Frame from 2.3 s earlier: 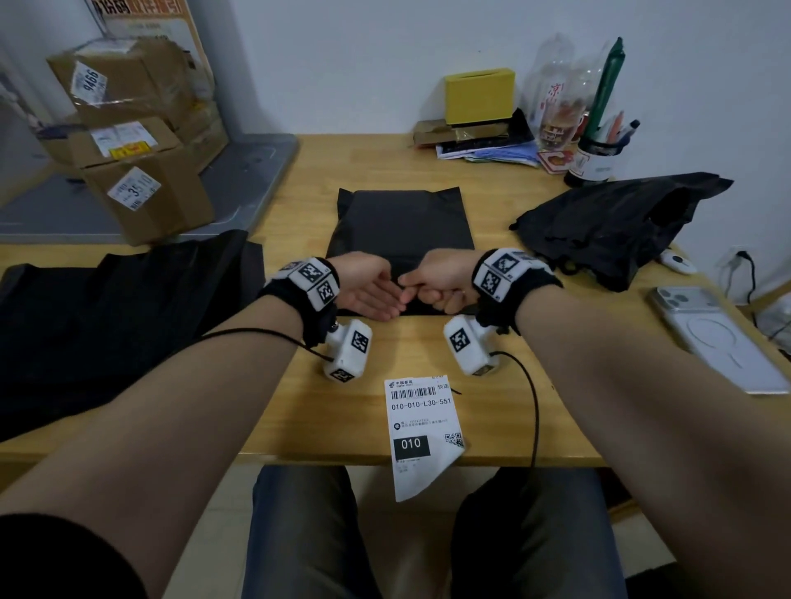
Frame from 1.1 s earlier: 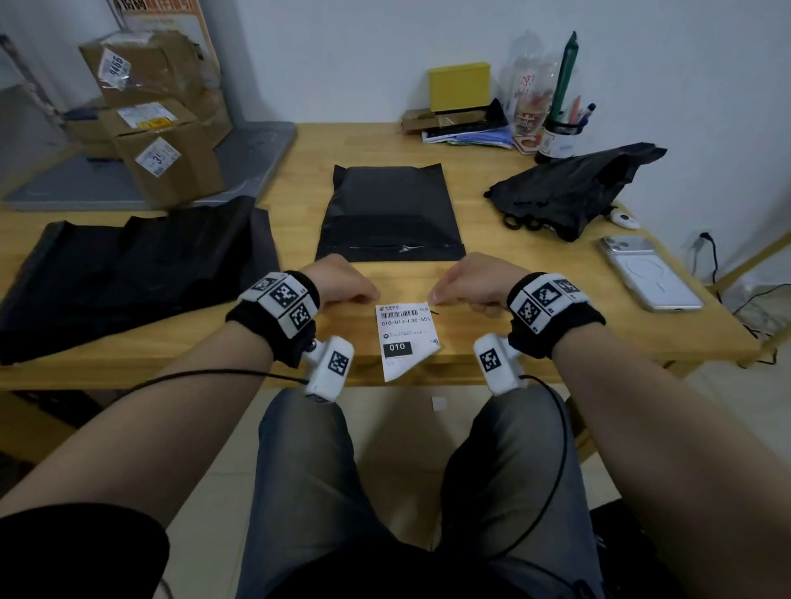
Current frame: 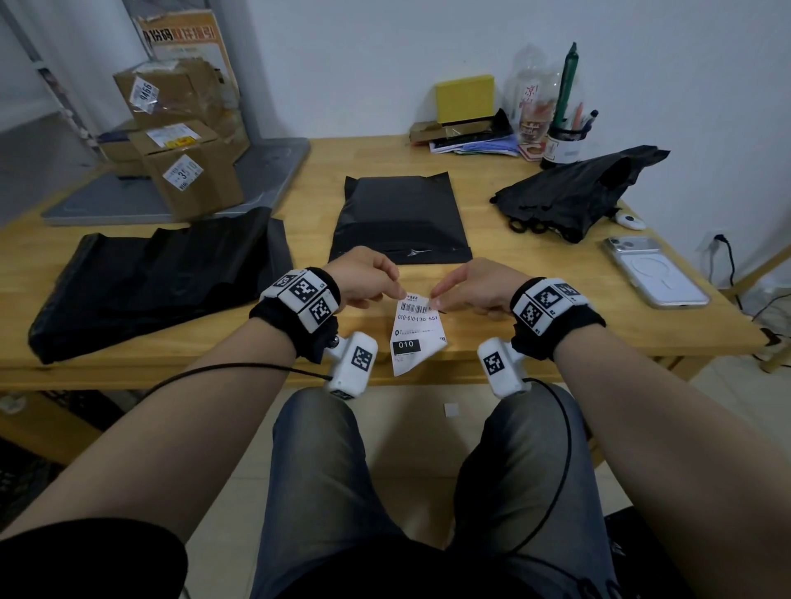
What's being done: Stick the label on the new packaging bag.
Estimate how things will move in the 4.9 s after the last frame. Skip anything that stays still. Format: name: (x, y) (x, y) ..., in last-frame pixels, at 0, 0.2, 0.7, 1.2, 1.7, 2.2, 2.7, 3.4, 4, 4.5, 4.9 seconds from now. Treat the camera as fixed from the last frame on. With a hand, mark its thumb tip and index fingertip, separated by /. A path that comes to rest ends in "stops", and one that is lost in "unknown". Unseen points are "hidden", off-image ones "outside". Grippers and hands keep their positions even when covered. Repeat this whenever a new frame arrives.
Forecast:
white shipping label: (417, 331) (418, 329) (413, 293) (402, 201) (394, 182) (394, 195) (395, 199) (395, 201) (397, 211) stops
left hand: (403, 296)/(398, 282) (401, 292)/(388, 275) (391, 263)/(375, 252) (389, 188)/(378, 180) (383, 180)/(366, 173) (387, 189)/(369, 184) (385, 193)/(371, 191) (388, 207)/(380, 195) (388, 214)/(382, 192) (399, 158)/(409, 173) (398, 178)/(414, 204)
right hand: (429, 301)/(432, 296) (429, 304)/(434, 302) (432, 277)/(437, 284) (425, 188)/(428, 197) (406, 174)/(423, 170) (406, 188)/(417, 194) (408, 194)/(418, 199) (411, 203)/(409, 196) (411, 209)/(407, 185) (417, 200)/(418, 189) (456, 176)/(448, 179)

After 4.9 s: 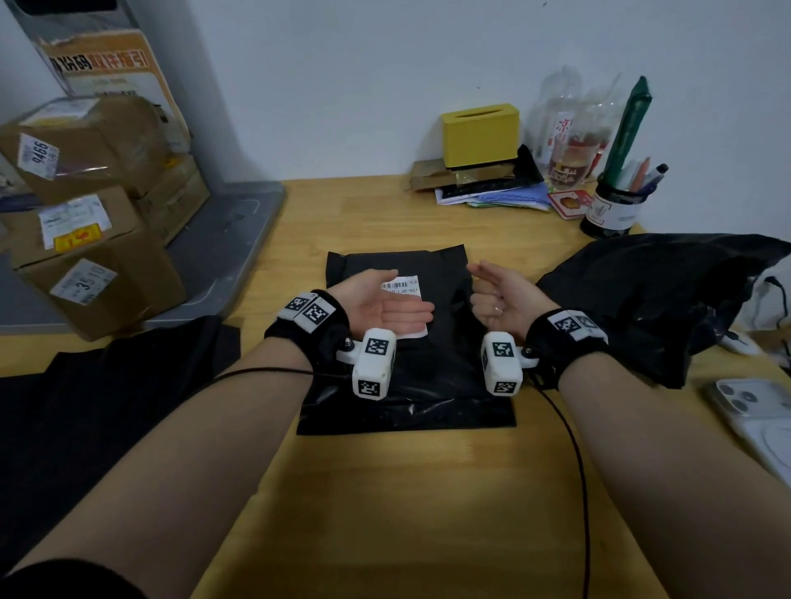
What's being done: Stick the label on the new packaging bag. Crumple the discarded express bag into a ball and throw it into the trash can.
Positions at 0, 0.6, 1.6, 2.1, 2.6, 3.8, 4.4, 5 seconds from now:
left hand: (399, 274)/(421, 308) (386, 244)/(409, 265) (410, 309)/(429, 335) (379, 239)/(407, 260) (391, 269)/(414, 296) (375, 390)/(397, 410) (407, 388)/(429, 405) (511, 325)/(530, 339)
right hand: (478, 263)/(469, 271) (472, 271)/(468, 281) (475, 278)/(471, 287) (474, 279)/(470, 290) (470, 280)/(465, 291) (509, 358)/(499, 377) (548, 339)/(529, 361) (630, 247)/(608, 239)

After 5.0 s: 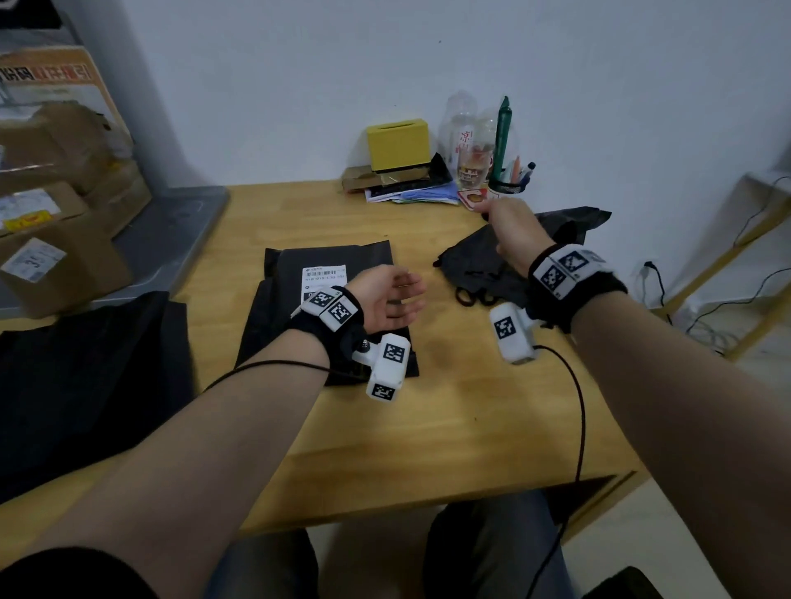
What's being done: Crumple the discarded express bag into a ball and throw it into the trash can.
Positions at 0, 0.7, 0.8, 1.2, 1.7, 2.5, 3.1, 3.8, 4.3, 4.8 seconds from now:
crumpled black express bag: (507, 257) (523, 251) (521, 255) (483, 210) (405, 254) (354, 268) (349, 245) (377, 244) (411, 248) (390, 237)
small black plastic scrap: hidden hidden hidden hidden (519, 278) (519, 278) (519, 278) (519, 278) (545, 262) (429, 211)
left hand: (409, 273)/(423, 282) (451, 262)/(464, 267) (452, 261)/(463, 265) (445, 230)/(435, 223) (379, 246)/(386, 255) (338, 271)/(337, 268) (343, 264)/(341, 265) (366, 268)/(356, 262) (400, 270)/(384, 265) (383, 265)/(366, 259)
right hand: (487, 210)/(478, 208) (509, 289)/(511, 272) (514, 274)/(512, 268) (490, 231)/(472, 227) (391, 245)/(372, 236) (345, 236)/(322, 248) (351, 267)/(350, 261) (438, 237)/(423, 248) (488, 289)/(498, 300) (429, 236)/(414, 218)

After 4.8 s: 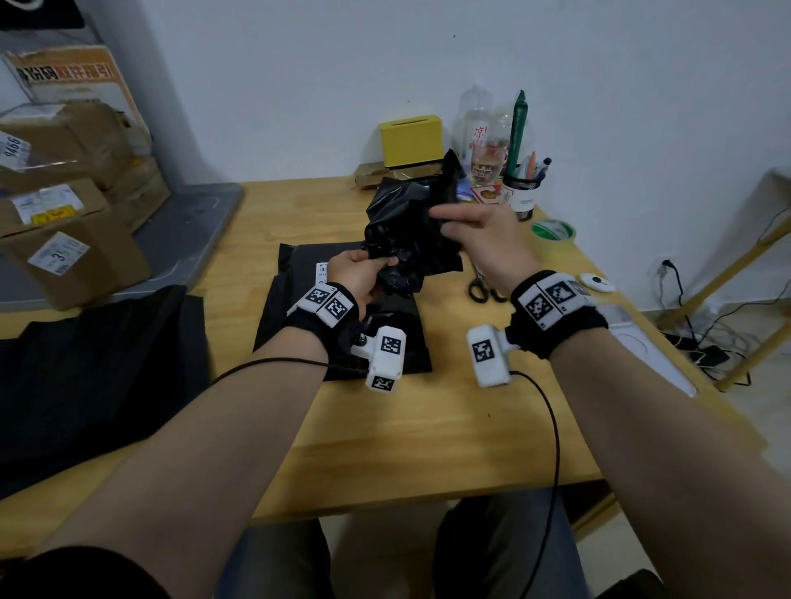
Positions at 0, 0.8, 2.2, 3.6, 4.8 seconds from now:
crumpled black express bag: (404, 232) (364, 257) (334, 249) (415, 292) outside
left hand: (397, 260)/(379, 254) (361, 261)/(368, 249) (340, 248)/(334, 261) (405, 304)/(404, 296) outside
right hand: (444, 231)/(428, 213) (367, 266)/(370, 261) (354, 264)/(356, 275) (395, 326)/(421, 321) outside

